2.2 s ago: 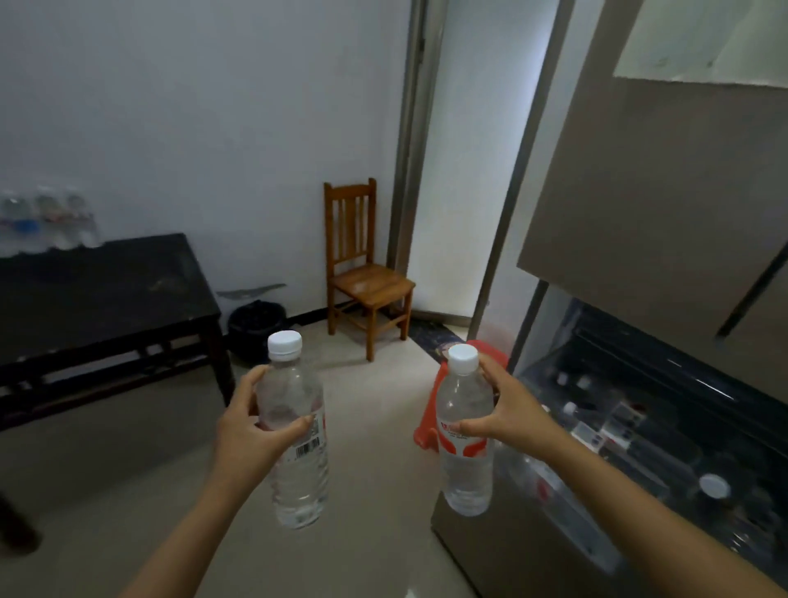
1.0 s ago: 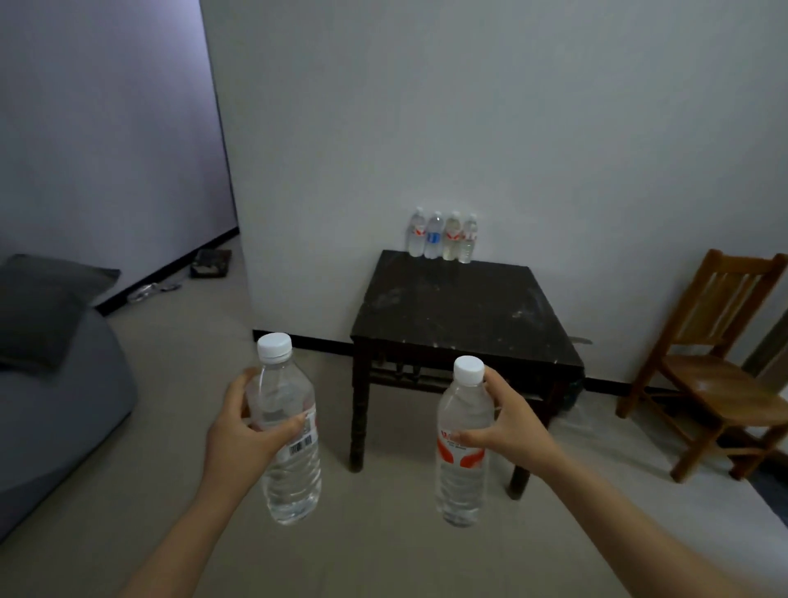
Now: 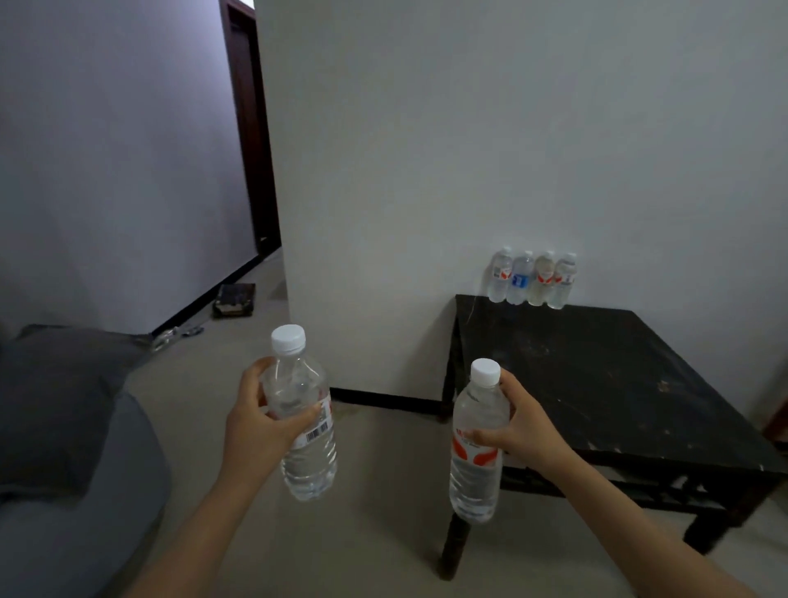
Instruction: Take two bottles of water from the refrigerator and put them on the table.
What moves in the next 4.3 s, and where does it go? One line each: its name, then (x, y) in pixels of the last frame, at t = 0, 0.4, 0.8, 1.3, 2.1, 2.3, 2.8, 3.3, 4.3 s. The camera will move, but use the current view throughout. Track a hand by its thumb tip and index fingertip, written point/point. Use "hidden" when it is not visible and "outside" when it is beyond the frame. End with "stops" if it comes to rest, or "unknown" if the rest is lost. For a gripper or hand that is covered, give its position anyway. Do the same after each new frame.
clear water bottle with red and white label: (300, 415) (295, 376) (331, 319) (360, 279) (440, 276) (465, 278) (491, 284) (505, 286) (506, 284)
clear water bottle with red and white label: (479, 441) (436, 410) (436, 346) (438, 294) (492, 318) (514, 320) (532, 308) (536, 302) (526, 282)
left hand: (329, 413)/(288, 360) (305, 368)/(287, 332) (340, 307)/(332, 287) (367, 265)/(360, 259) (445, 271)/(445, 258) (470, 273)/(470, 261) (500, 279)/(494, 267) (512, 282)/(510, 270) (515, 281)/(511, 267)
right hand: (464, 433)/(476, 371) (423, 397)/(440, 350) (424, 335)/(443, 304) (430, 283)/(447, 263) (483, 303)/(511, 292) (505, 308)/(533, 295) (525, 299)/(544, 286) (528, 293)/(545, 283) (524, 268)/(535, 266)

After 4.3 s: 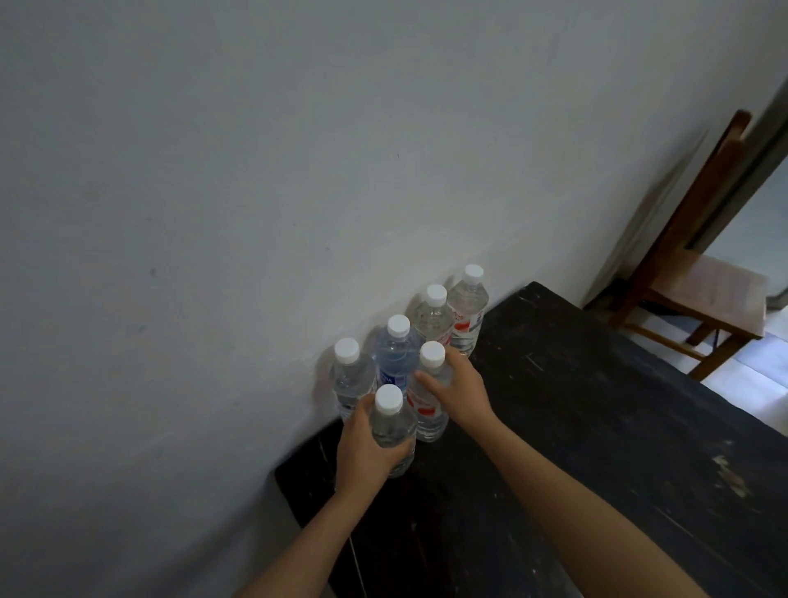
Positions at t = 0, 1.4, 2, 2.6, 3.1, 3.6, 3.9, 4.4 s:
left hand: (422, 435)/(385, 393) (320, 509)/(295, 459) outside/(171, 540) outside unknown
right hand: (414, 375)/(428, 346) (454, 490)/(466, 434) outside unknown

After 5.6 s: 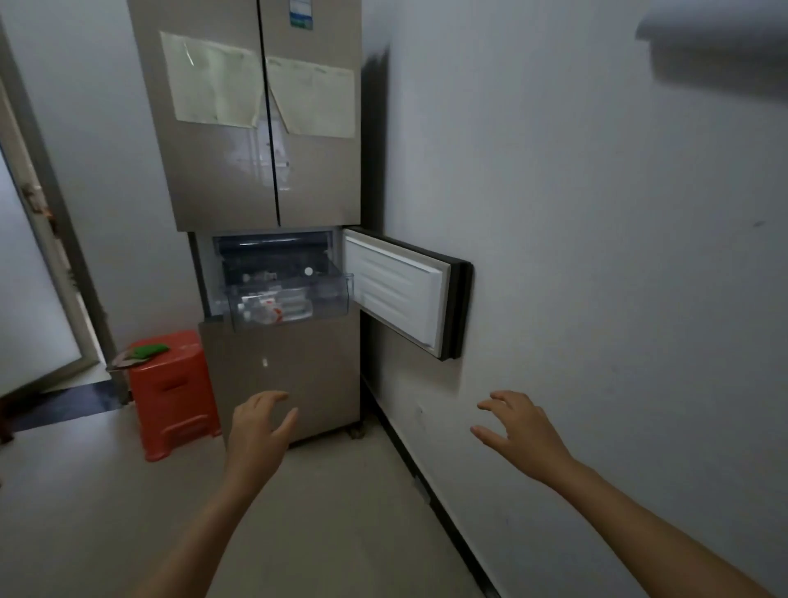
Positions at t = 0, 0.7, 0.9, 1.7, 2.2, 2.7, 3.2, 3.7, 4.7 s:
clear water bottle with red and white label: hidden hidden (274, 305) (274, 305) (274, 305) (274, 305) (270, 320) (290, 280) (297, 279)
left hand: (290, 415)/(284, 400) (298, 340)/(293, 333) (298, 317)/(294, 311) (252, 294)/(249, 289) (243, 277)/(240, 274) (236, 271)/(230, 279) (233, 270)/(229, 280) (240, 267)/(237, 277) (259, 294)/(255, 298)
right hand: (477, 428)/(477, 395) (401, 315)/(403, 318) (388, 293)/(386, 298) (315, 265)/(313, 273) (297, 273)/(300, 271) (266, 277)/(261, 275) (248, 309)/(239, 307) (272, 264)/(267, 253) (285, 264)/(283, 250)

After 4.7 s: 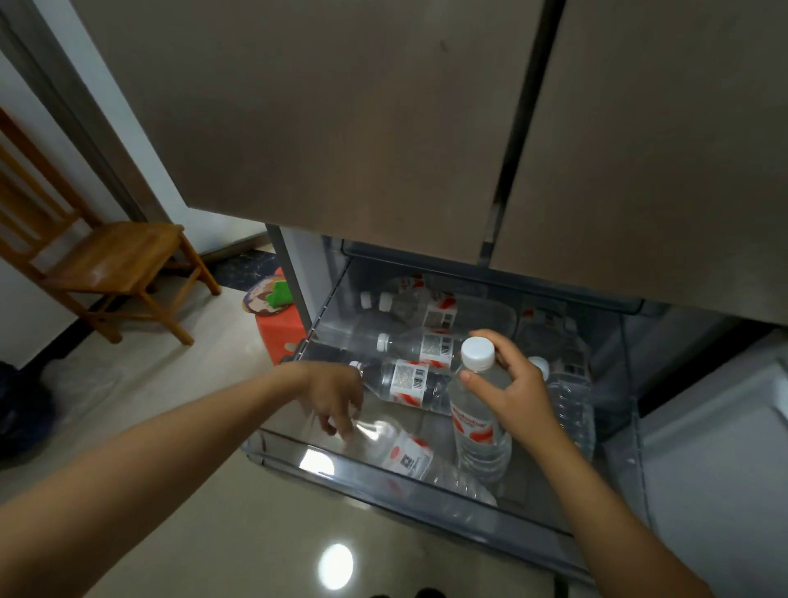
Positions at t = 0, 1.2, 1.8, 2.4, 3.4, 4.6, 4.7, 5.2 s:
clear water bottle with red and white label: (480, 413) (505, 433) (428, 341) (125, 500) outside hidden hidden hidden
clear water bottle with red and white label: (412, 459) (379, 398) (141, 350) outside hidden hidden hidden hidden
left hand: (351, 435)/(348, 422) (395, 415)/(377, 357) (188, 342)/(62, 265) outside unknown
right hand: (458, 375)/(468, 336) (473, 451)/(524, 370) (398, 376)/(425, 271) (63, 530)/(24, 434) unknown

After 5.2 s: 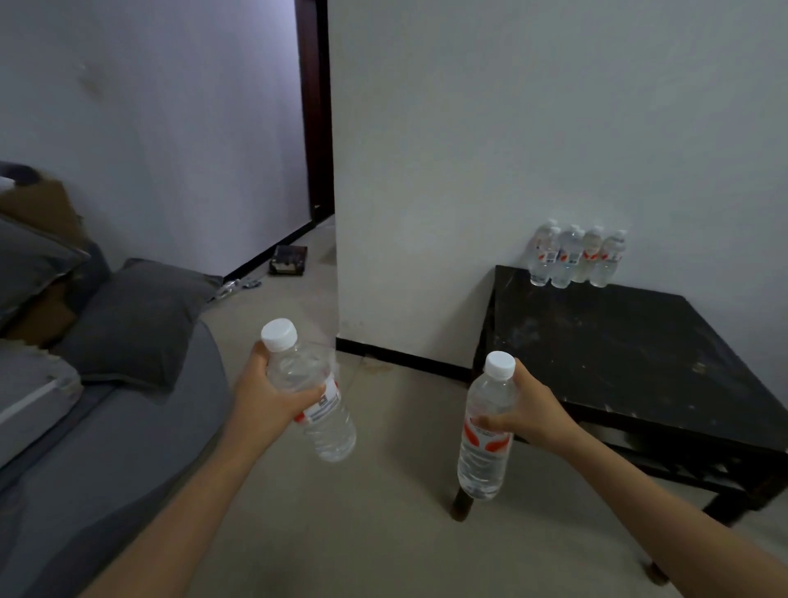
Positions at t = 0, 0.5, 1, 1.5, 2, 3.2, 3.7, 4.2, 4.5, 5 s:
clear water bottle with red and white label: (488, 428) (444, 368) (453, 288) (457, 254) (491, 265) (615, 272) (622, 255) (618, 253) stops
clear water bottle with red and white label: (310, 392) (327, 322) (381, 259) (407, 234) (458, 236) (597, 259) (601, 259) (600, 251) stops
left hand: (329, 391)/(298, 346) (338, 312)/(324, 290) (392, 252)/(382, 239) (416, 231)/(410, 220) (469, 237)/(466, 225) (606, 261)/(603, 252) (610, 257)/(606, 250) (612, 252)/(607, 238) (609, 243)/(611, 230) (586, 232)/(596, 224)
right hand: (473, 420)/(485, 368) (436, 364)/(452, 329) (445, 285)/(461, 268) (455, 255)/(472, 242) (490, 265)/(514, 257) (613, 269)/(636, 270) (614, 256)/(634, 253) (617, 250)/(635, 252) (625, 252)/(643, 254) (618, 258)/(641, 260)

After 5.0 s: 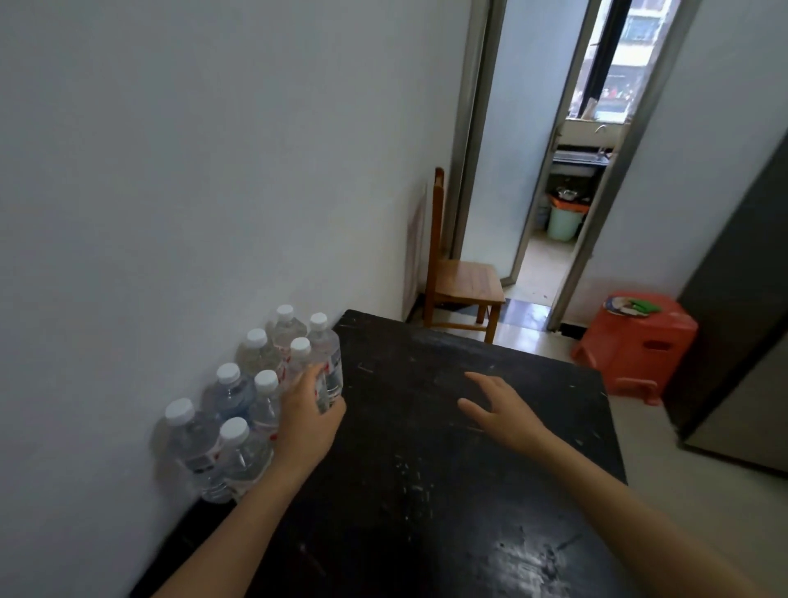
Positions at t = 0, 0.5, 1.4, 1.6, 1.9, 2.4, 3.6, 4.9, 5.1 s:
left hand: (340, 395)/(328, 362) (297, 468)/(301, 423) unknown
right hand: (457, 399)/(463, 366) (475, 538)/(498, 477) unknown

